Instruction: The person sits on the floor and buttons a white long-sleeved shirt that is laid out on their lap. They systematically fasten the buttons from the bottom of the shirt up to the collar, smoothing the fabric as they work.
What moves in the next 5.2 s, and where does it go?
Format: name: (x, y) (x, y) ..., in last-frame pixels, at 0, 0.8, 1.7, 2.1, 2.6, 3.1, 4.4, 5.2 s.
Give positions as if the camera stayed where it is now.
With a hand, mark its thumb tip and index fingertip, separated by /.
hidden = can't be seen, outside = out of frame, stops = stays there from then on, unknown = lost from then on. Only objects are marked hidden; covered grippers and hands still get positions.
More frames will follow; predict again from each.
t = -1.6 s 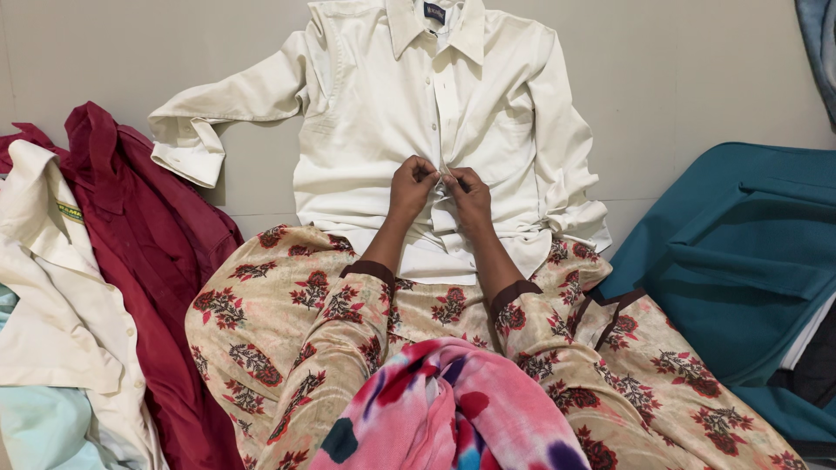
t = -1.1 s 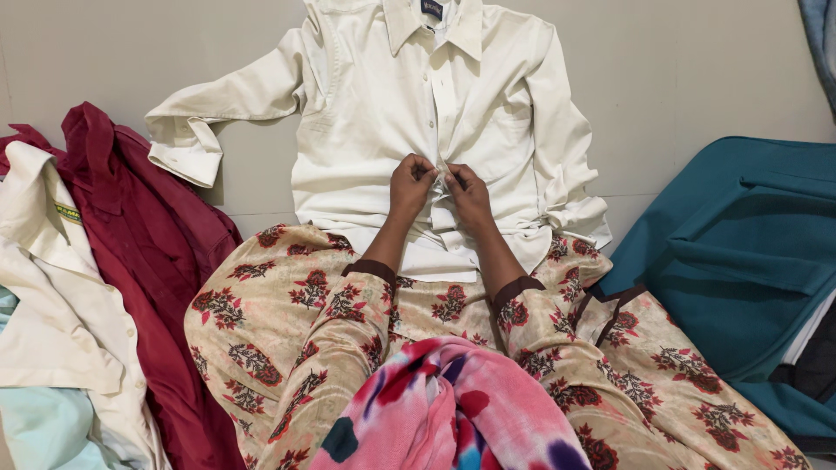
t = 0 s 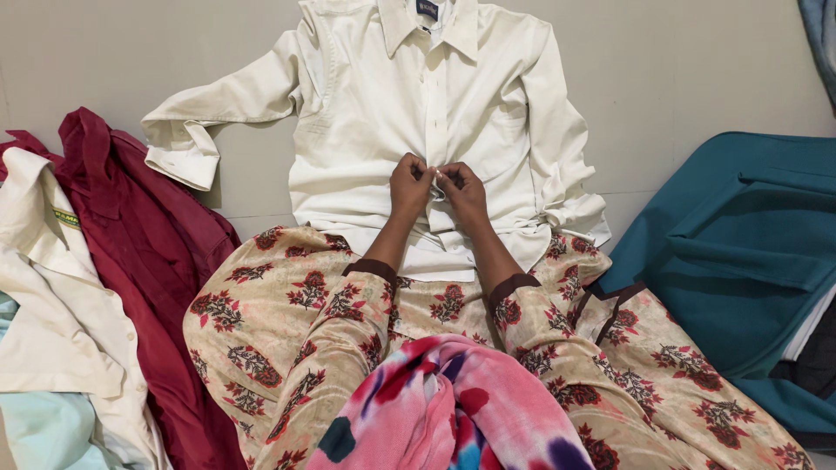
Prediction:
white long-sleeved shirt: (431, 131) (430, 132) (427, 161) (422, 174) (428, 179) (429, 167) (436, 170) (435, 171)
left hand: (433, 168)/(423, 172) (429, 175)/(411, 146) (367, 202)/(320, 175) (360, 228)/(320, 204) (418, 181)/(422, 169) (423, 178)/(423, 170) (433, 169)/(428, 165) (434, 179)/(429, 175)
right hand: (439, 176)/(439, 173) (441, 179)/(439, 174) (484, 199)/(513, 170) (481, 217)/(513, 183) (438, 177)/(441, 168) (428, 183)/(443, 173) (446, 177)/(458, 170) (441, 181)/(451, 176)

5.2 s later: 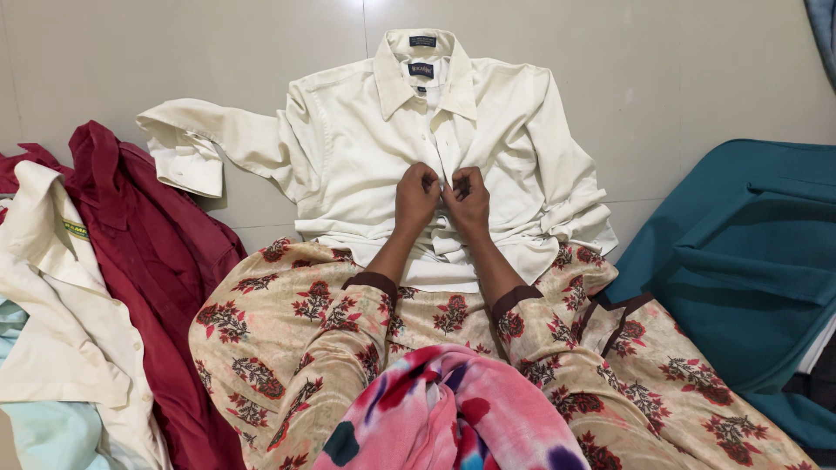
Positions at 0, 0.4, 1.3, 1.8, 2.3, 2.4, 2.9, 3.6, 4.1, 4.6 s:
left hand: (437, 183)/(433, 179) (438, 184)/(435, 180) (436, 185)/(436, 181) (437, 185)/(435, 178) (442, 182)/(433, 174) (442, 182)/(433, 175) (434, 182)/(428, 176) (434, 188)/(431, 177) (435, 190)/(428, 182) (378, 157)/(374, 151)
right hand: (444, 186)/(454, 180) (442, 186)/(449, 179) (451, 185)/(452, 178) (444, 185)/(445, 184) (445, 189)/(446, 184) (443, 189)/(445, 186) (441, 186)/(442, 187) (443, 187)/(444, 189) (445, 191)/(441, 182) (472, 172)/(470, 160)

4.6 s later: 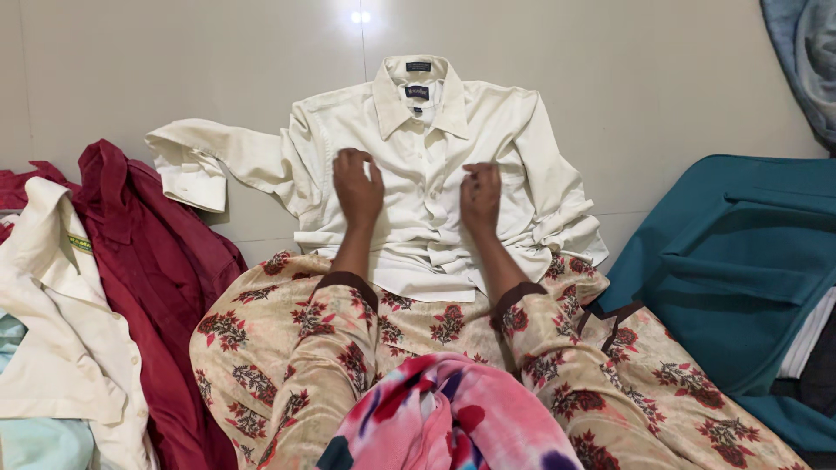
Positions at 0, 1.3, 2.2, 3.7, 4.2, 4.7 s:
white long-sleeved shirt: (422, 187) (428, 214) (436, 197) stops
left hand: (372, 166)/(369, 160) (388, 206)/(382, 186) (455, 256)/(470, 235) (454, 257)/(460, 247) (456, 255)/(464, 241) (433, 197)/(436, 184)
right hand: (466, 179)/(463, 167) (472, 202)/(486, 181) (445, 153)/(441, 148) (427, 196)/(439, 182) (446, 182)/(450, 183) (444, 181)/(446, 184)

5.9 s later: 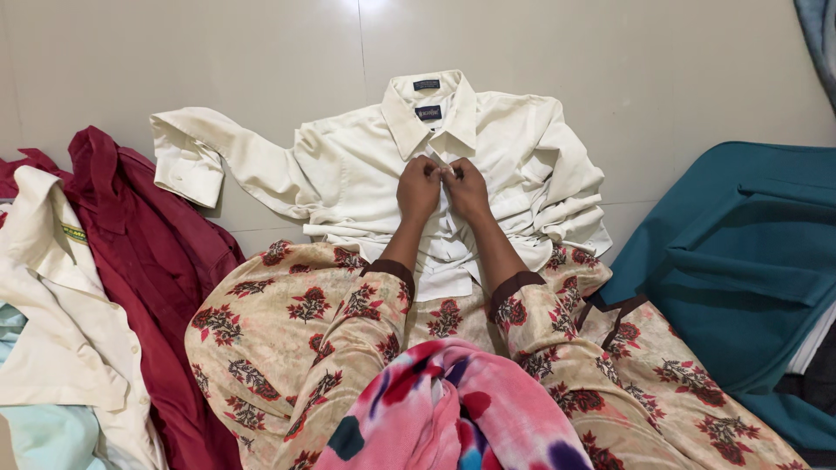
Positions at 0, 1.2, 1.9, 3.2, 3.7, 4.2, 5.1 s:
right hand: (444, 169)/(448, 172) (440, 174)/(442, 172) (445, 175)/(443, 175) (441, 179)/(444, 178) (443, 178)/(445, 178) (443, 173)/(448, 171) (445, 156)/(440, 144)

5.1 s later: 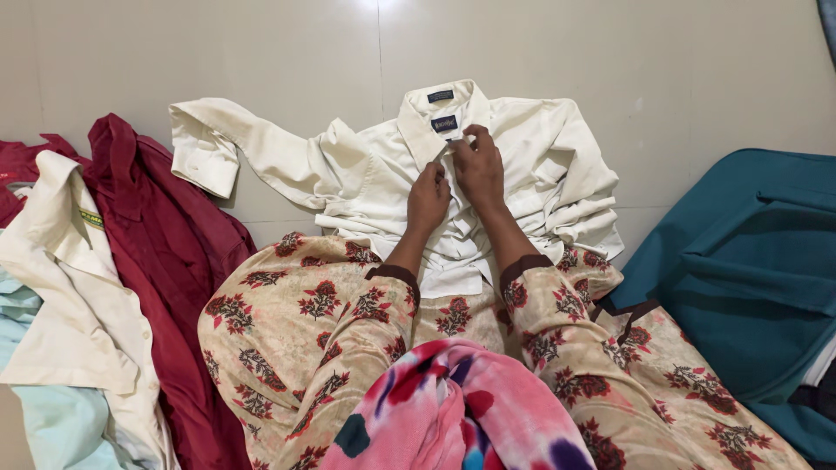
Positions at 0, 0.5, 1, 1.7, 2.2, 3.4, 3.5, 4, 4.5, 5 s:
white long-sleeved shirt: (453, 196) (453, 199) (446, 203) (442, 216) stops
left hand: (445, 180)/(441, 171) (444, 159)/(450, 139) (439, 166)/(434, 164) (436, 205)/(429, 205) (432, 221)/(425, 220) (432, 213)/(432, 218) (433, 212)/(433, 218) (439, 208)/(434, 215) stops
right hand: (458, 155)/(454, 143) (461, 174)/(462, 166) (463, 183)/(458, 176) (449, 219)/(444, 216) (442, 236)/(439, 231) (441, 227)/(440, 219) stops

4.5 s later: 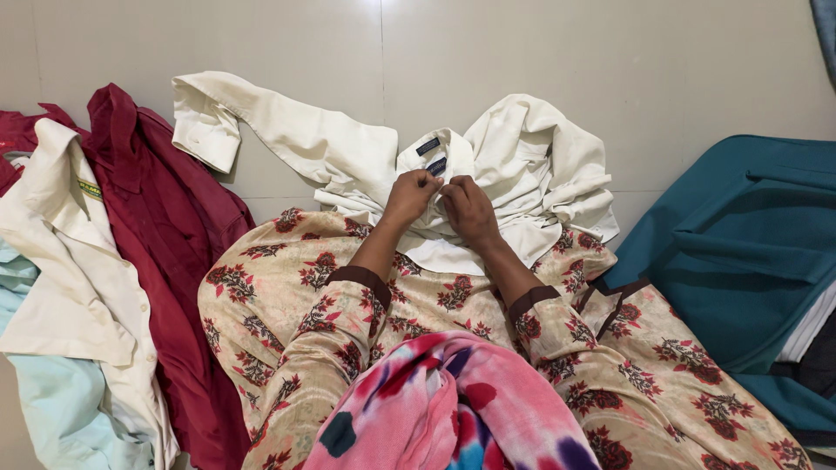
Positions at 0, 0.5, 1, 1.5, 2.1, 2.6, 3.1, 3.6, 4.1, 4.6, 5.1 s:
left hand: (442, 180)/(435, 191) (441, 181)/(434, 191) (442, 183)/(438, 190) (438, 189)/(435, 187) (438, 193)/(437, 188) (448, 196)/(442, 190) stops

